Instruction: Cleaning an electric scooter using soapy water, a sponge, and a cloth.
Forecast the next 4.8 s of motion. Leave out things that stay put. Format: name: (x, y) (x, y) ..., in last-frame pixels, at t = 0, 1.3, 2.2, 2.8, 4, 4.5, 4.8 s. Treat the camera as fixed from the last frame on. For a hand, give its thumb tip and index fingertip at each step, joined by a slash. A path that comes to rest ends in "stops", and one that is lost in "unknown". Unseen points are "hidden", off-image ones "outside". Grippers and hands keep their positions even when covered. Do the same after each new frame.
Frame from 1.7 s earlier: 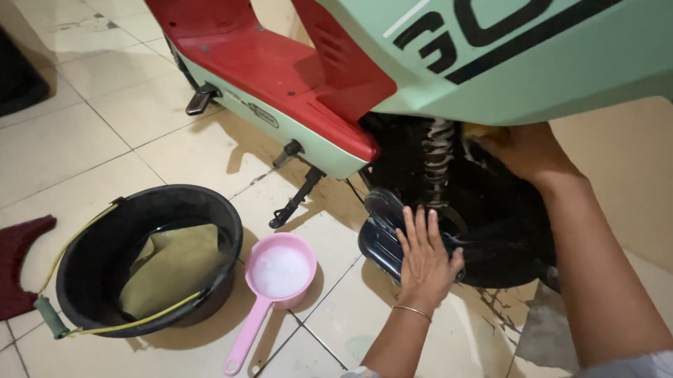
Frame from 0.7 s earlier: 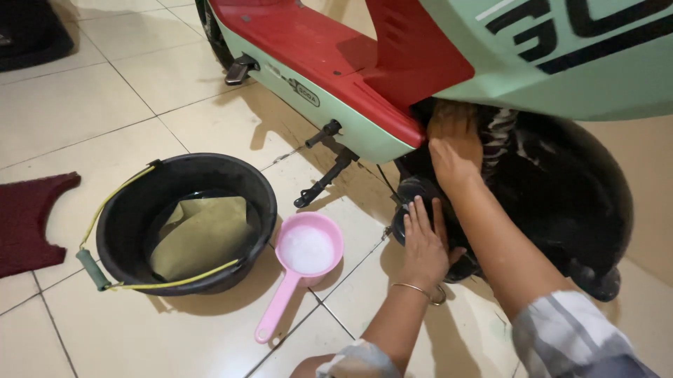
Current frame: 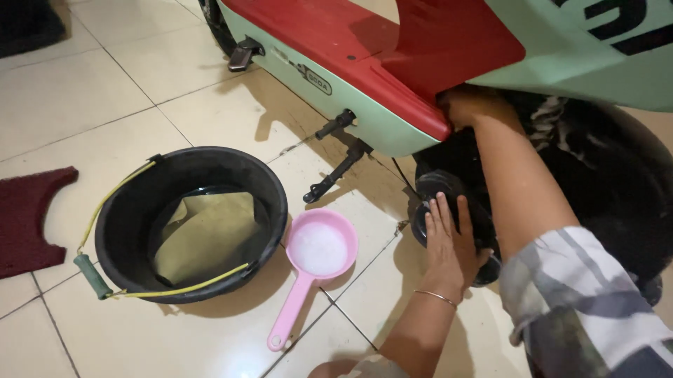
yellow sponge: hidden hidden (563, 122) (606, 116) (661, 250) outside outside
left hand: (488, 251)/(455, 197) (485, 249)/(452, 196) (491, 252)/(461, 198) (479, 246)/(451, 192) (492, 256)/(482, 207) outside outside
right hand: (436, 127)/(436, 89) (453, 98)/(455, 72) (563, 112)/(579, 89) (584, 132)/(602, 113) (637, 263)/(669, 245) outside outside

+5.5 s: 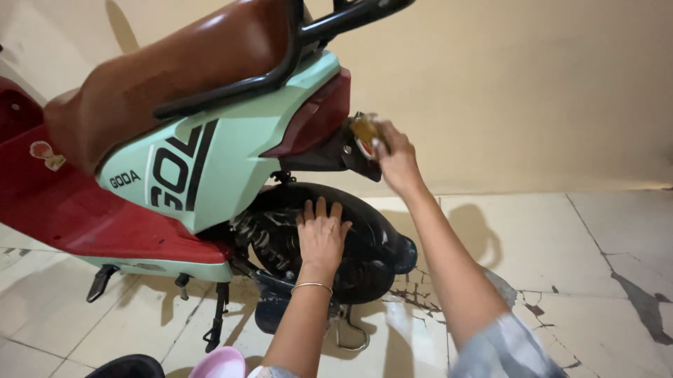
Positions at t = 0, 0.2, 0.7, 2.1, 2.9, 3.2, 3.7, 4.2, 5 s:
yellow sponge: (366, 132) (368, 161) (371, 172) (320, 170) (333, 188) (359, 130) (361, 117) (358, 140) (352, 180)
right hand: (377, 141)/(376, 121) (376, 175)/(369, 155) (387, 182)/(381, 160) (335, 193)/(322, 171) (343, 205)/(337, 188) (369, 132)/(364, 122) (365, 112)/(361, 104) (358, 108)/(357, 104) (350, 181)/(359, 183)

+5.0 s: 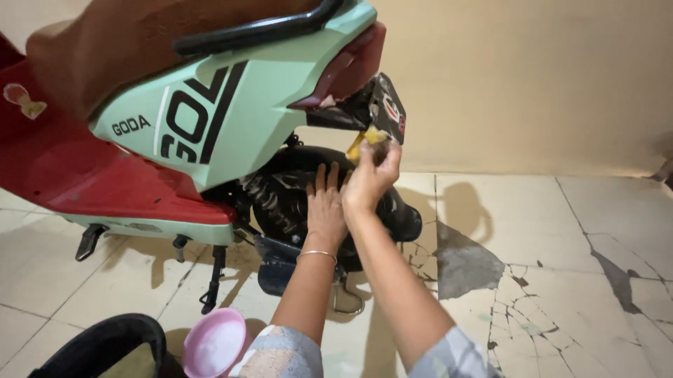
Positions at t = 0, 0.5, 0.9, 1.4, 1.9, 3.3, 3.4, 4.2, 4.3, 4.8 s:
yellow sponge: (367, 144) (351, 108) (326, 70) (364, 45) (339, 36) (387, 51) (381, 61) (322, 95) (372, 52) (394, 51)
left hand: (353, 196)/(350, 169) (357, 202)/(347, 173) (354, 203)/(343, 187) (356, 208)/(346, 176) stops
right hand: (365, 145)/(373, 147) (368, 126)/(368, 98) (332, 98)/(333, 64) (373, 67)/(372, 37) (349, 52)/(339, 30) (386, 61)/(387, 47) (383, 63)/(389, 45) (337, 108)/(326, 88) (380, 75)/(377, 46) (390, 51)/(389, 49)

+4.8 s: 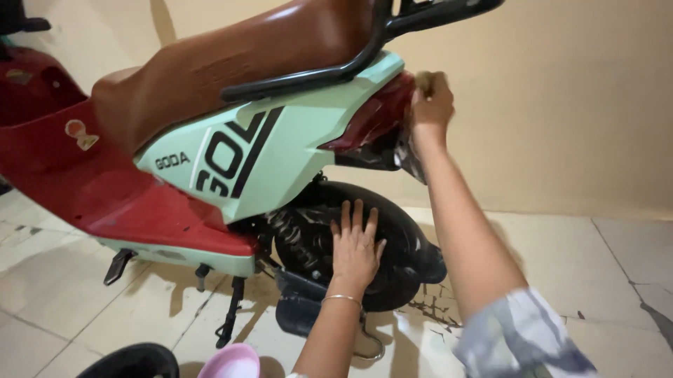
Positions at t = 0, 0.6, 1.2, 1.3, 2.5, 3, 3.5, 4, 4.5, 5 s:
yellow sponge: (423, 84) (395, 64) (433, 125) (430, 151) hidden (247, 366) (252, 368) (249, 368) (246, 372) (256, 367)
left hand: (384, 241)/(373, 207) (387, 241)/(372, 208) (403, 243)/(386, 201) (403, 253)/(384, 213) outside outside outside stops
right hand: (419, 84)/(418, 83) (393, 70)/(386, 68) (437, 128)/(436, 115) (436, 165)/(437, 147) outside/(253, 369) (245, 367)/(244, 359) outside/(250, 362) (257, 368)/(253, 358) outside/(248, 367) (264, 369)/(261, 361)

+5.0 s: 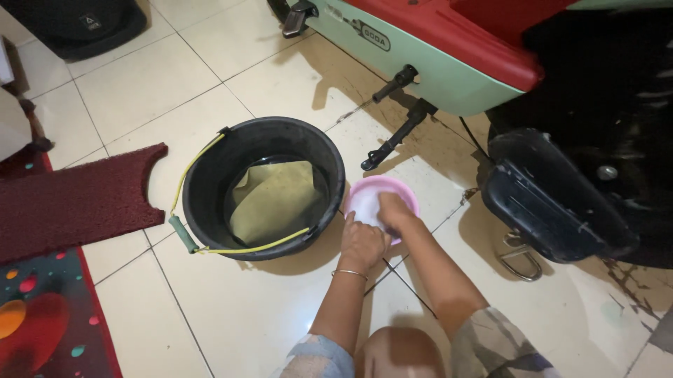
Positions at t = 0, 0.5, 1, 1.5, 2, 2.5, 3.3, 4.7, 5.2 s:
yellow sponge: (374, 207) (374, 203) (371, 203) (374, 200) (369, 201) (371, 197) (570, 196) outside outside
left hand: (386, 234)/(374, 242) (384, 232)/(372, 240) (383, 231)/(373, 240) (383, 230)/(373, 240) (385, 227)/(374, 240) (388, 229)/(376, 231) (508, 234)/(507, 205) (588, 239)/(575, 206) (651, 242)/(632, 202)
right hand: (382, 213)/(379, 204) (387, 215)/(370, 191) (385, 214)/(371, 185) (376, 208)/(368, 188) (373, 209)/(370, 200) (368, 205)/(374, 192) (548, 223)/(547, 191) (649, 272)/(643, 242) outside

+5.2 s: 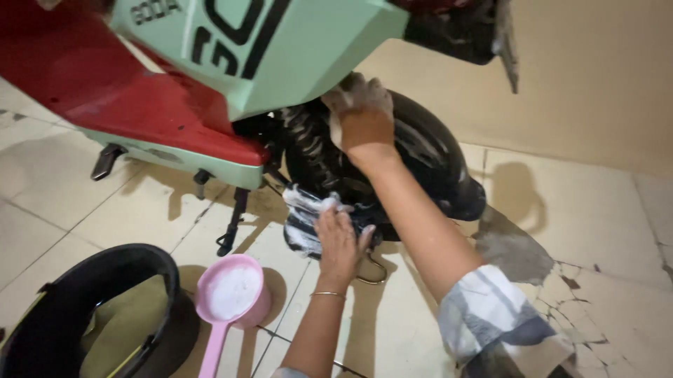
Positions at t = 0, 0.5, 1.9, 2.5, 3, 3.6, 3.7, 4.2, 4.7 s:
yellow sponge: (352, 97) (451, 139) (412, 178) (423, 104) (337, 115) (307, 123) (300, 124) (306, 155) (367, 191)
left hand: (373, 228)/(350, 207) (385, 225)/(377, 220) (374, 224)/(365, 213) (378, 228)/(369, 219) (377, 227)/(369, 220) (376, 236)/(371, 220) (374, 231)/(366, 207) (370, 234)/(370, 214) (328, 233)/(322, 217)
right hand: (340, 110)/(337, 86) (446, 131)/(447, 121) (401, 194)/(385, 181) (429, 97)/(427, 96) (323, 119)/(323, 113) (294, 105)/(295, 100) (292, 109)/(288, 101) (304, 173)/(290, 160) (364, 212)/(353, 194)

